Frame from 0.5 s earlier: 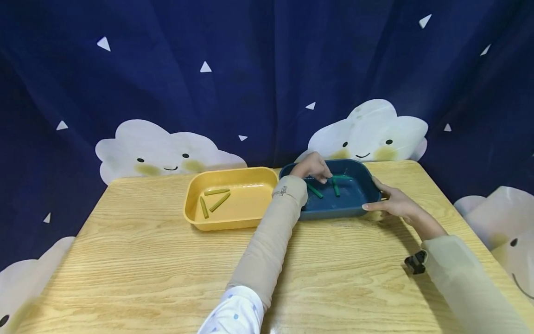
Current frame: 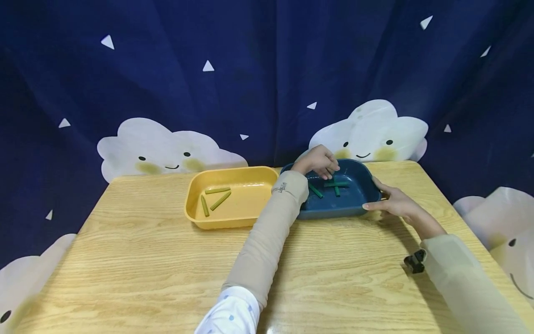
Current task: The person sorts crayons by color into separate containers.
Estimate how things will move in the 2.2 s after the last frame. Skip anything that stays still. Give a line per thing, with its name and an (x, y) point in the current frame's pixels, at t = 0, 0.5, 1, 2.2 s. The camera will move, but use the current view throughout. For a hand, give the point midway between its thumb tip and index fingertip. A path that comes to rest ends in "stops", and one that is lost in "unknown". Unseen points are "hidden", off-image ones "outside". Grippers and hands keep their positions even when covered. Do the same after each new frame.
left hand: (341, 169) (348, 162) (338, 174) (278, 211)

